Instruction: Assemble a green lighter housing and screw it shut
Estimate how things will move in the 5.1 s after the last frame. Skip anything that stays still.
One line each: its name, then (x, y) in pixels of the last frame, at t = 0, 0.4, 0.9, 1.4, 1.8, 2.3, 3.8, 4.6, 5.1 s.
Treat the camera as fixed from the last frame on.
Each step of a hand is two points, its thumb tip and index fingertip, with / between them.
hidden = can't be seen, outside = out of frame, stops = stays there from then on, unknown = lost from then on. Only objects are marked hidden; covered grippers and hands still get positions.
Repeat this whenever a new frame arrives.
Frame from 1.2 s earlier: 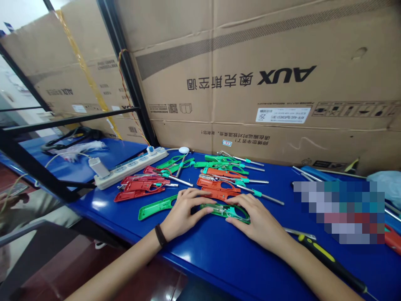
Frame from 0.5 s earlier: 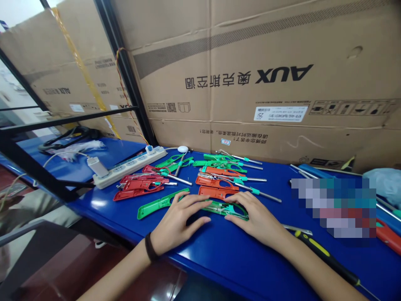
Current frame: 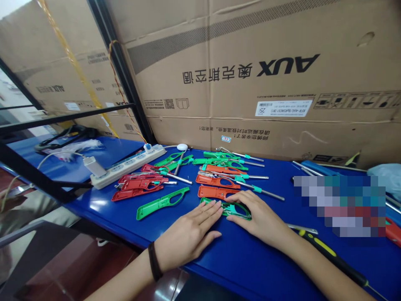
green lighter body with metal nozzle: (232, 210) (229, 222) (228, 225) stops
green lighter housing cover: (162, 203) (162, 203) (162, 203) (162, 203) (164, 202) (152, 202) (212, 223) (211, 220) (195, 182)
left hand: (221, 235)/(227, 212) (217, 260)/(224, 224) (214, 252)/(216, 211) (213, 261)/(219, 224) (169, 189)/(173, 182) (149, 207)/(151, 207) (205, 235)/(206, 214) (204, 229)/(207, 212) (182, 197)/(183, 188)
right hand: (229, 216)/(226, 203) (229, 230)/(222, 213) (234, 206)/(229, 201) (252, 188)/(249, 193) (299, 243)/(294, 233) (271, 248)/(264, 232) (242, 229)/(233, 222) (244, 225)/(232, 216) (260, 209)/(259, 188)

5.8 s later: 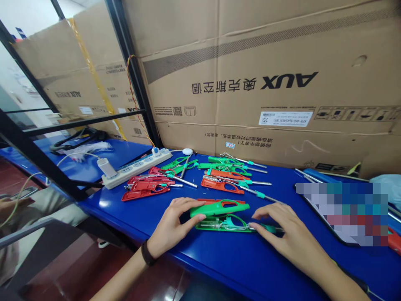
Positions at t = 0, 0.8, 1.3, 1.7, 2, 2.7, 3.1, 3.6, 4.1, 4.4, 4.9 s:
green lighter housing cover: (219, 209) (217, 218) (218, 218) (218, 218) (219, 217) (218, 218) stops
left hand: (205, 217)/(207, 204) (209, 227)/(210, 211) (209, 227)/(211, 211) (209, 227)/(211, 211) (209, 228)/(210, 212) (209, 227)/(210, 212) (209, 228)/(210, 212) (209, 227)/(210, 213) (209, 229)/(212, 213) (210, 232)/(213, 215) (210, 230)/(212, 216)
right hand: (254, 225)/(252, 220) (241, 227)/(237, 230) (246, 229)/(239, 231) (251, 232)/(242, 231) (256, 227)/(250, 226) (246, 233)/(235, 228) (251, 233)/(242, 233) (252, 233)/(246, 232) (252, 228)/(244, 228) (252, 227)/(245, 229) (249, 227)/(242, 219)

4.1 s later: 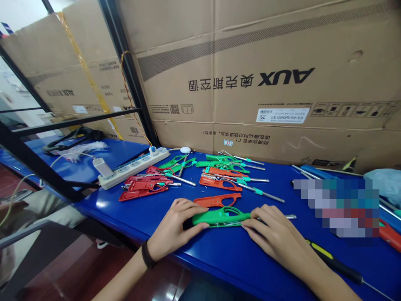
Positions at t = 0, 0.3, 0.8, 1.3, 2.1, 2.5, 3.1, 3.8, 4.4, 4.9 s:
left hand: (208, 227)/(211, 211) (209, 230)/(211, 213) (209, 228)/(211, 214) (208, 229)/(211, 215) (206, 220)/(209, 208) (206, 220)/(209, 209) (205, 217)/(209, 206) (205, 216)/(209, 206) (205, 218)/(209, 208) (205, 221)/(210, 210)
right hand: (250, 224)/(243, 225) (250, 223)/(244, 225) (247, 224)/(241, 216) (250, 225)/(239, 217) (260, 219)/(253, 222) (262, 221)/(248, 221) (264, 224)/(248, 222) (262, 224)/(247, 224) (261, 225)/(248, 226) (250, 223)/(242, 214)

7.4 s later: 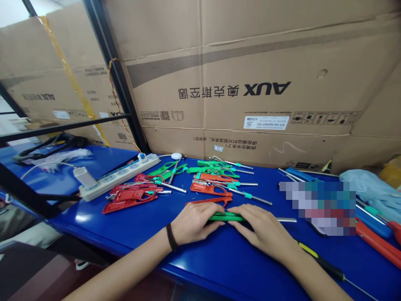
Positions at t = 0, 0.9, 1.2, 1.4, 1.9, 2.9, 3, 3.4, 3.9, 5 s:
green lighter body with metal nozzle: (232, 218) (229, 217) (230, 218) (230, 217) (227, 217) (230, 222) (230, 222) (231, 222) (226, 222) (223, 228)
green lighter housing cover: (223, 215) (221, 215) (222, 216) (222, 216) (219, 216) (222, 221) (221, 221) (220, 219) (214, 220) (208, 227)
left hand: (223, 224)/(226, 215) (222, 224)/(226, 216) (222, 226)/(228, 219) (222, 226)/(228, 219) (222, 225)/(225, 218) (221, 226)/(228, 217) (222, 226)/(228, 218) (214, 227)/(218, 215) (200, 228)/(202, 219) (195, 234)/(194, 220)
right hand: (234, 224)/(228, 216) (237, 218)/(232, 215) (237, 219)/(233, 217) (237, 218)/(233, 216) (238, 217)/(232, 214) (232, 226)/(227, 222) (232, 225)/(228, 223) (233, 224)/(228, 221) (234, 225)/(230, 220) (233, 233)/(223, 220)

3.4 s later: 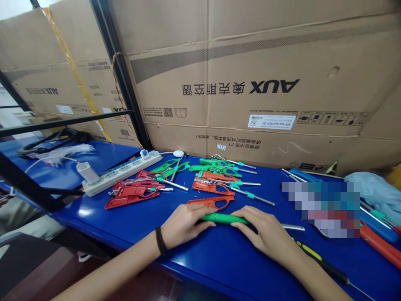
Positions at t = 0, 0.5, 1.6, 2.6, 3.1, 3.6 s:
green lighter body with metal nozzle: (233, 221) (228, 221) (225, 227) (229, 245) (236, 263) (236, 255)
green lighter housing cover: (222, 217) (216, 218) (210, 225) (209, 259) (214, 283) (218, 271)
left hand: (216, 225)/(220, 214) (202, 225)/(204, 217) (197, 232)/(196, 218) (215, 260)/(202, 270) (221, 291)/(214, 290) unknown
right hand: (235, 223)/(230, 220) (237, 225)/(232, 218) (235, 233)/(225, 219) (260, 207)/(249, 197) (246, 239)/(232, 228) (247, 236)/(239, 227)

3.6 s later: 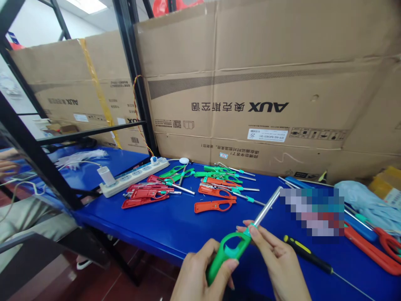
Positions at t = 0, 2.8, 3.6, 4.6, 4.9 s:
green lighter body with metal nozzle: (239, 245) (232, 226) (231, 224) (223, 226) (222, 227)
green lighter housing cover: (225, 258) (220, 231) (220, 226) (218, 227) (217, 227)
black and yellow screwdriver: (312, 258) (297, 235) (234, 189) (222, 196) (220, 196)
right hand: (248, 228)/(242, 223) (283, 230)/(290, 231) (237, 184)/(239, 182) (222, 192)/(226, 186) (220, 192)/(224, 187)

